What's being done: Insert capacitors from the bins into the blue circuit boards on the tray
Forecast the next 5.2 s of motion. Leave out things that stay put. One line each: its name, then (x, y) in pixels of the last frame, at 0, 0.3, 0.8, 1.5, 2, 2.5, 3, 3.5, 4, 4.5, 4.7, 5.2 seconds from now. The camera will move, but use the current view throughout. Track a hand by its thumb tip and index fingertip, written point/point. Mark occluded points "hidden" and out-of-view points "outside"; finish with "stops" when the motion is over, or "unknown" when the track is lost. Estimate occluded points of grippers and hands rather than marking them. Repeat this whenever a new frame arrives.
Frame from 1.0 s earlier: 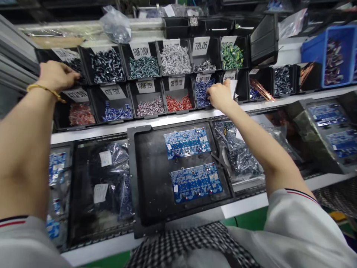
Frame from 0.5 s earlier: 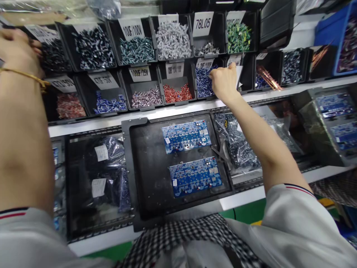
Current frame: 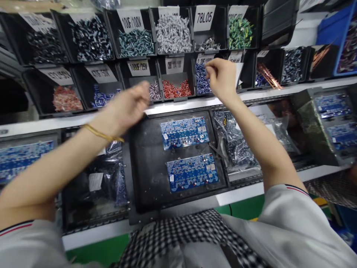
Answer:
small dark capacitor: hidden hidden hidden hidden hidden hidden (191, 111) (199, 115) (198, 117) (198, 117) (197, 118) (199, 124)
small dark capacitor: hidden hidden hidden hidden hidden hidden hidden hidden hidden hidden (193, 131) (203, 140)
left hand: (140, 90)/(141, 78) (187, 118)/(193, 111) (203, 84)/(209, 85) (206, 57)/(210, 64) (191, 91)/(196, 84) (186, 120)/(189, 126) (186, 117)/(190, 122) (190, 133)/(196, 135) (195, 132)/(201, 133) (193, 130)/(200, 132) (192, 127)/(198, 134) (200, 139)/(205, 148)
right hand: (208, 68)/(200, 71) (189, 117)/(183, 117) (209, 114)/(208, 117) (201, 116)/(199, 119) (200, 116)/(198, 119) (192, 113)/(189, 113) (195, 107)/(193, 108) (201, 113)/(201, 116) (200, 114)/(200, 118) (199, 115)/(201, 118) (198, 115)/(201, 118) (207, 143)/(205, 144)

